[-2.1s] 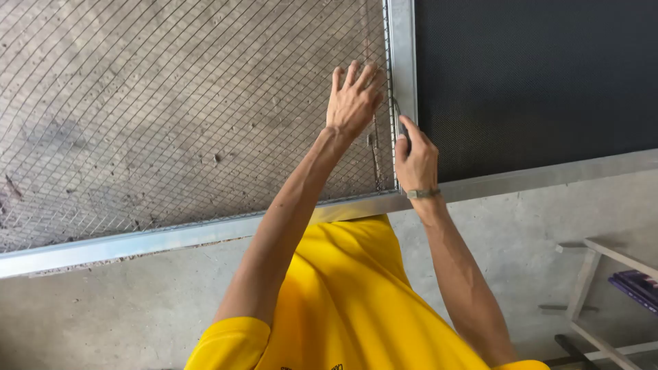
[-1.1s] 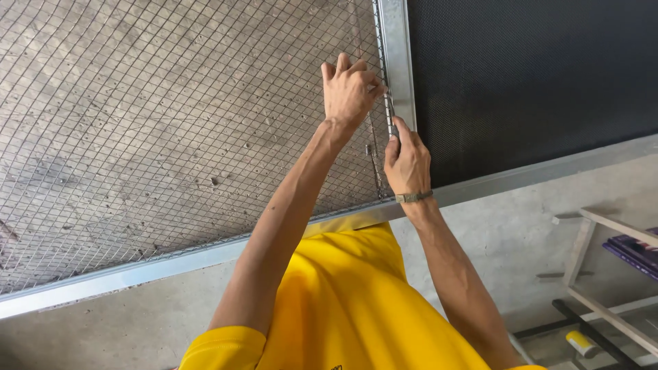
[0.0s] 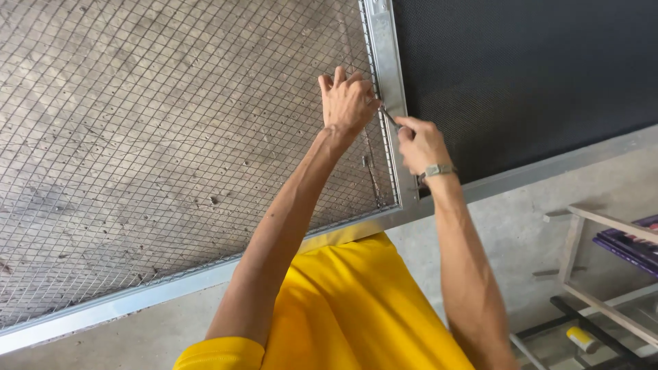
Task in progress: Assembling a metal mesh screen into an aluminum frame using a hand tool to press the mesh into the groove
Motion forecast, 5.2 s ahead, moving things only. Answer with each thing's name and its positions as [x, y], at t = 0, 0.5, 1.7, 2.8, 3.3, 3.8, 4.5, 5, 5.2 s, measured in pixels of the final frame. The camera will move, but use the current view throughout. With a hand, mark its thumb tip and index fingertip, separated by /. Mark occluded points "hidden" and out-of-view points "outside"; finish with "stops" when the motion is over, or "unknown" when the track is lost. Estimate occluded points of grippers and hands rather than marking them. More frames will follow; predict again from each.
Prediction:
black-handled flathead screwdriver: [399, 126] [388, 132] [386, 121] [402, 120] [406, 107] outside outside outside outside
left hand: [376, 103]/[369, 100] [375, 102]/[370, 99] [376, 104]/[372, 81] [305, 40]/[283, 0] outside outside outside outside outside
right hand: [400, 133]/[389, 123] [392, 142]/[390, 123] [392, 127]/[390, 109] [402, 133]/[403, 106] [406, 120]/[406, 95] outside outside outside outside

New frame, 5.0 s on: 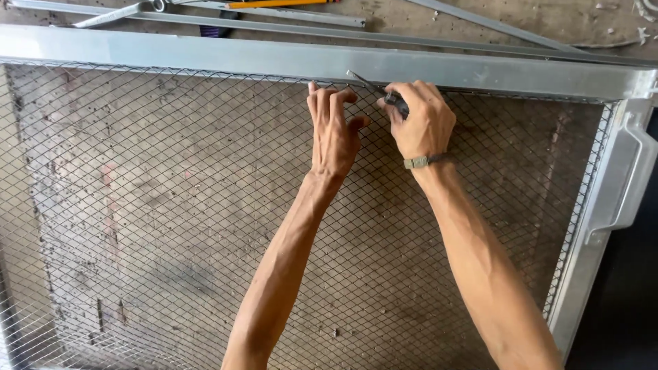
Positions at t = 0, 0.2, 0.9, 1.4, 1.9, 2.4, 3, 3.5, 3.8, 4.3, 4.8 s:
black-handled flathead screwdriver: [389, 97] [391, 94] [373, 91] [370, 104] [380, 99] [376, 91] [373, 93] [384, 95] [388, 91] [381, 89] [380, 98]
left hand: [372, 118]/[356, 94] [368, 115]/[358, 103] [354, 113]/[356, 116] [367, 115]/[357, 113] [367, 117]/[353, 93] [369, 117]/[353, 89] [371, 120]/[351, 85] [371, 118]/[353, 85] [366, 109]/[351, 82] [363, 107]/[350, 82] [362, 105]/[347, 80]
right hand: [378, 101]/[389, 90] [379, 96]/[391, 89] [388, 85]/[411, 106] [368, 119]/[382, 111] [386, 109]/[383, 96] [387, 104]/[385, 93] [383, 105]/[383, 94] [394, 108]/[386, 91] [402, 104]/[389, 89] [392, 98]/[387, 83] [366, 96]/[371, 80]

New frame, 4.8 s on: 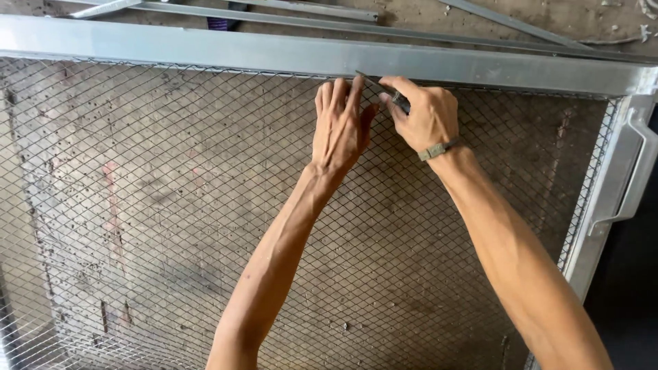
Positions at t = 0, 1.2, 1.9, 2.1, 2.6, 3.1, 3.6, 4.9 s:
black-handled flathead screwdriver: [394, 96] [396, 84] [410, 79] [396, 83] [434, 89] [409, 102] [444, 91] outside
left hand: [377, 102]/[362, 77] [378, 105]/[364, 78] [377, 102]/[364, 81] [372, 106]/[360, 79] [353, 117]/[372, 79] [374, 115]/[374, 79] [379, 126]/[369, 87] [392, 344]/[397, 313]
right hand: [381, 93]/[384, 77] [406, 78]/[418, 91] [409, 71]/[409, 82] [404, 81]/[424, 89] [427, 98]/[433, 90] [420, 105]/[419, 98] [455, 96]/[452, 93] outside

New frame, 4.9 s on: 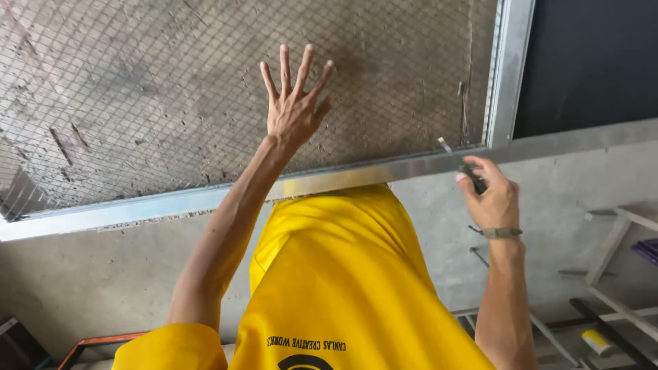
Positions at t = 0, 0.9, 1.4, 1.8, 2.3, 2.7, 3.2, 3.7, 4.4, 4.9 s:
black-handled flathead screwdriver: [466, 170] [433, 167] [413, 165] [401, 169] [387, 171] [375, 172] [367, 172] [365, 172] [353, 171] [393, 174]
left hand: [337, 101]/[332, 62] [386, 160]/[367, 91] [384, 161]/[368, 93] [354, 166]/[363, 101] [346, 168]/[349, 126] [346, 167]/[350, 123] [341, 167]/[350, 123] [341, 168]/[349, 124] [341, 169]/[349, 121] [343, 167]/[351, 119]
right hand: [464, 176]/[465, 160] [433, 172]/[425, 161] [414, 167]/[408, 158] [402, 173]/[396, 165] [387, 174]/[382, 164] [379, 176]/[371, 167] [371, 175]/[366, 167] [371, 175]/[370, 171] [359, 176]/[362, 175] [397, 178]/[389, 169]

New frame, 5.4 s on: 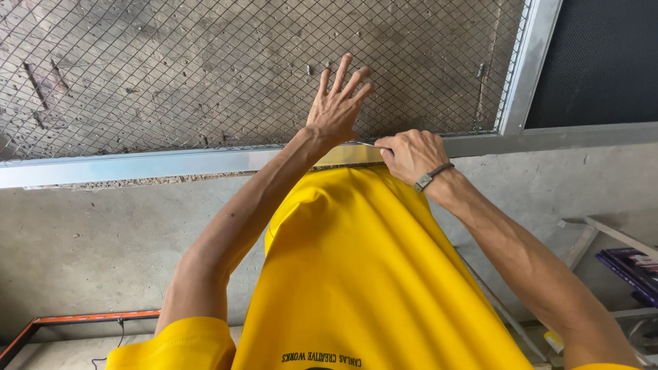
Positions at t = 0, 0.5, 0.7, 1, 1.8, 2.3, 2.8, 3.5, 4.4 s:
black-handled flathead screwdriver: [378, 147] [369, 147] [371, 148] [366, 149] [412, 140] [399, 149] [408, 148] [399, 146] [404, 141]
left hand: [355, 137]/[370, 86] [353, 135]/[370, 86] [353, 135]/[370, 86] [351, 131]/[370, 85] [353, 136]/[380, 84] [376, 139]/[386, 79] stops
right hand: [385, 149]/[377, 141] [380, 154]/[375, 147] [381, 154]/[373, 145] [378, 156]/[369, 146] [417, 143]/[411, 135] [407, 153]/[400, 145] [415, 150]/[409, 143] [409, 152]/[402, 144] [407, 142]/[401, 139]

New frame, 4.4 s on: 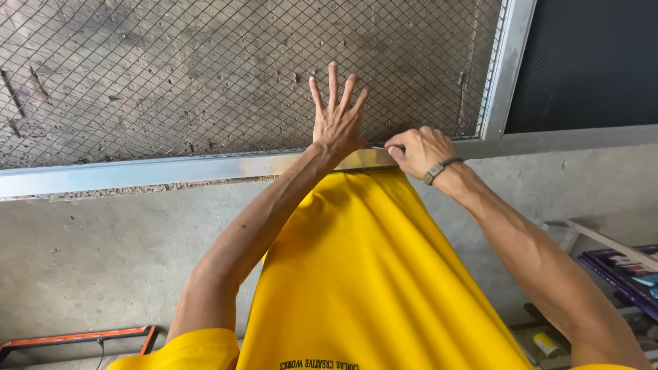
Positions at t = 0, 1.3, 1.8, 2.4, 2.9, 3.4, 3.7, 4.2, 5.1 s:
black-handled flathead screwdriver: [391, 147] [418, 147] [407, 147] [418, 147] [445, 145] [429, 144] [450, 144] [444, 144] [458, 144]
left hand: [367, 145]/[368, 88] [395, 142]/[415, 81] [394, 142]/[414, 80] [396, 142]/[414, 81] [410, 143]/[412, 82] [410, 142]/[414, 82] [422, 143]/[408, 81] [422, 141]/[413, 76] [428, 140]/[428, 87]
right hand: [393, 147]/[388, 145] [424, 146]/[416, 144] [420, 151]/[416, 147] [423, 146]/[416, 148] [450, 144]/[443, 141] [439, 147]/[436, 151] [456, 144]/[448, 144] [446, 145]/[441, 145] [465, 144]/[464, 159]

